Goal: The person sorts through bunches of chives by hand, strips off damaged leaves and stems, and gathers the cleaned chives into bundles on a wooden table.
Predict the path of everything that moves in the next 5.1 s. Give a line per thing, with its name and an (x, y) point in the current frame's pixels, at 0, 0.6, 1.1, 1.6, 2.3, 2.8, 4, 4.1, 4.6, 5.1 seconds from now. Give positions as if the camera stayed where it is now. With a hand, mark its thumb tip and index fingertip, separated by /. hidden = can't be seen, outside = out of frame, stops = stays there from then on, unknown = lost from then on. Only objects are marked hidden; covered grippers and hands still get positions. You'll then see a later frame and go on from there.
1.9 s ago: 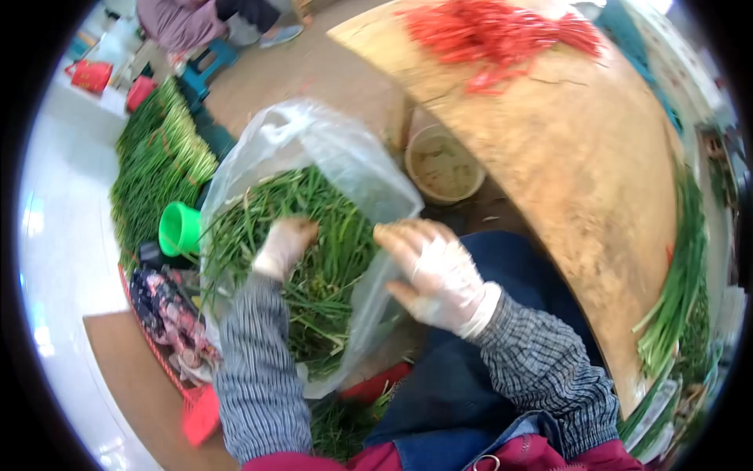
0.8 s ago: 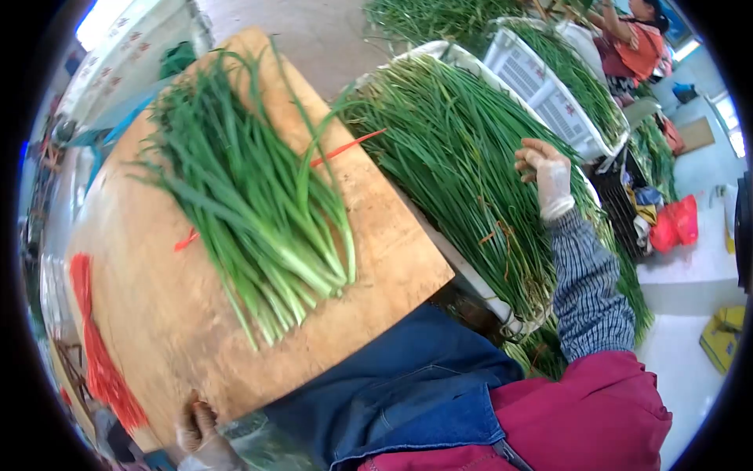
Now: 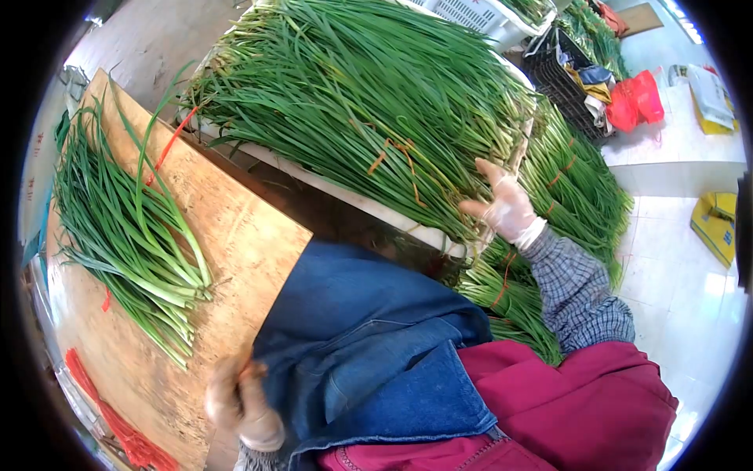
large bunch of chives: (359, 147) (359, 147) (359, 132) (370, 142) (374, 130) (366, 152) (355, 157) (367, 159) (530, 164) hidden
left hand: (245, 366)/(239, 350) (361, 280)/(352, 261) (377, 147)/(372, 145) (374, 171)/(377, 174) (467, 186)/(466, 180) (415, 210)/(421, 199) (433, 259)/(429, 238) (446, 276)/(409, 239) (509, 372)/(426, 345) unknown
right hand: (466, 207)/(483, 159) (440, 222)/(465, 165) (414, 207)/(453, 142) (426, 164)/(443, 118) (406, 166)/(433, 135) (460, 145)/(465, 146) (420, 174)/(386, 199) (431, 177)/(385, 188) (608, 254)/(487, 201) unknown

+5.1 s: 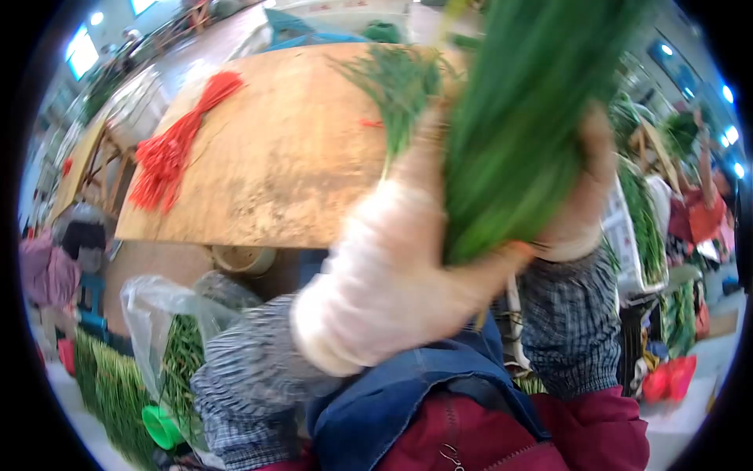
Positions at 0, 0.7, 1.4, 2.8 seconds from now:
large bunch of chives: (529, 124) (235, 233) (178, 65) (208, 127)
clear plastic bag of chive scraps: (177, 353) (177, 353) (177, 353) (216, 372)
left hand: (514, 247)/(450, 102) (220, 247)/(242, 249) (176, 97)/(189, 77) (271, 312)/(265, 309)
right hand: (593, 104)/(535, 69) (240, 260)/(237, 253) (185, 105)/(193, 88) (160, 29)/(166, 37)

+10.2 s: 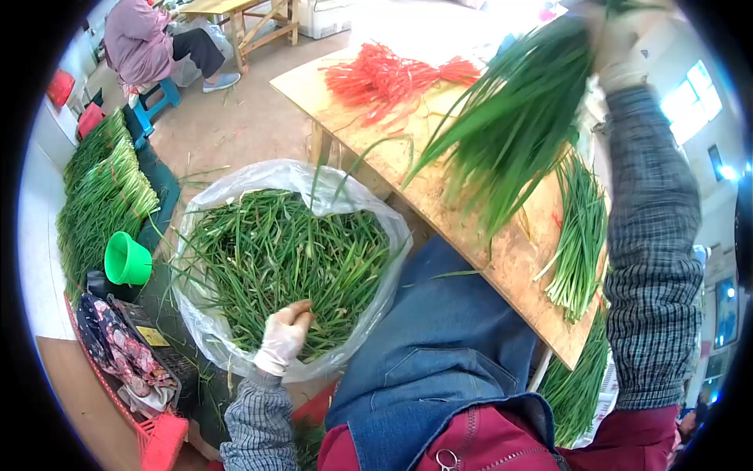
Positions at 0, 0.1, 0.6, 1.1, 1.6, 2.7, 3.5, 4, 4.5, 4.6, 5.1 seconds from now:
large bunch of chives: (524, 112) (506, 115) (294, 162) (396, 188) (495, 190) (467, 224) (468, 236) (484, 232) (489, 242) (494, 240) (486, 240)
left hand: (310, 317)/(313, 304) (316, 319)/(318, 305) (228, 305)/(231, 289) (270, 288)/(274, 274) (332, 255)/(313, 222) (352, 224)/(356, 243) (199, 312)/(197, 314) (391, 240)/(397, 216) (343, 255)/(349, 230) (418, 232)/(429, 205) (231, 287)/(238, 274)
right hand: outside outside outside (450, 42)/(426, 57) (601, 115)/(580, 104) (562, 142)/(553, 135) (564, 163)/(557, 161) (581, 173)/(571, 169) (587, 175)/(577, 167) stops

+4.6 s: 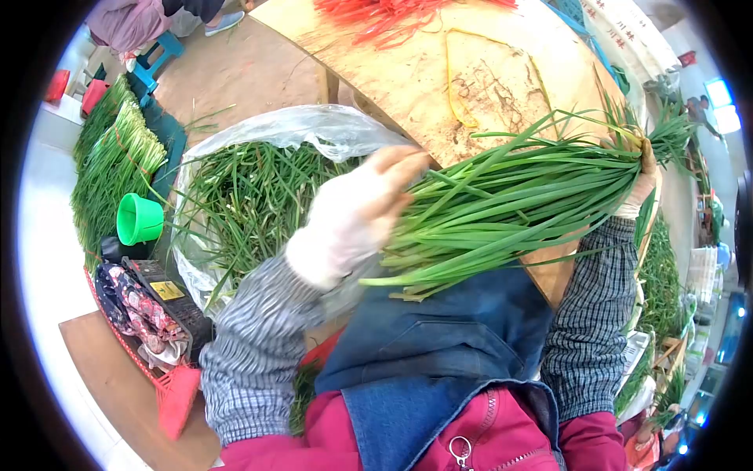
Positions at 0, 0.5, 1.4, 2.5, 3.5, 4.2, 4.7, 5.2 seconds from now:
large bunch of chives: (518, 200) (509, 200) (509, 188) (490, 175) (494, 178) (470, 165) (473, 158) (478, 167)
left hand: (408, 196)/(424, 160) (207, 255)/(212, 242) (401, 213)/(409, 217) (398, 288)/(404, 279) (252, 151)/(254, 107) (322, 230)/(326, 232) (343, 237)/(324, 201) (276, 258)/(283, 250)
right hand: (645, 145)/(633, 131) (642, 147)/(632, 137) (644, 134)/(634, 128) (610, 116)/(604, 115) (628, 105)/(620, 103) (592, 148)/(598, 124) (592, 138)/(595, 122) (603, 129)/(591, 123)

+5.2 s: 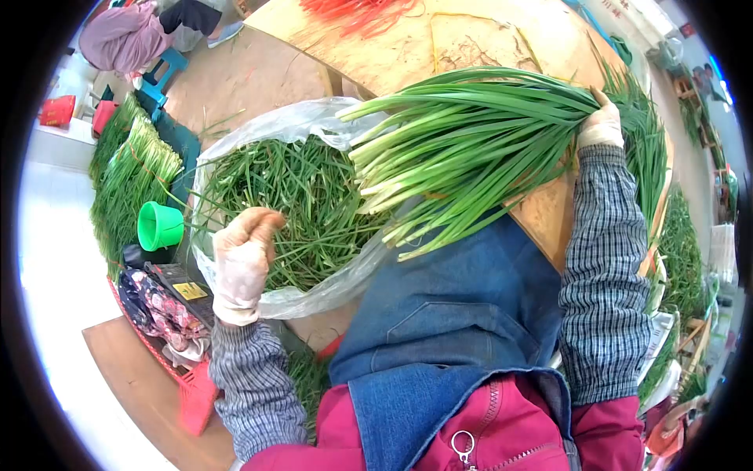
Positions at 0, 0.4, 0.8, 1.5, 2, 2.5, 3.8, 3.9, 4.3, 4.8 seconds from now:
large bunch of chives: (476, 141) (476, 135) (474, 134) (460, 131) (464, 131) (461, 131) (467, 139) (468, 138) (475, 134) (463, 138)
left hand: (272, 224)/(279, 216) (419, 171)/(397, 134) (406, 150)/(394, 132) (192, 248)/(180, 247) (390, 172)/(406, 148) (270, 170)/(272, 163) (204, 227)/(207, 222) (187, 252)/(186, 244) (374, 173)/(374, 176) (196, 264)/(198, 263)

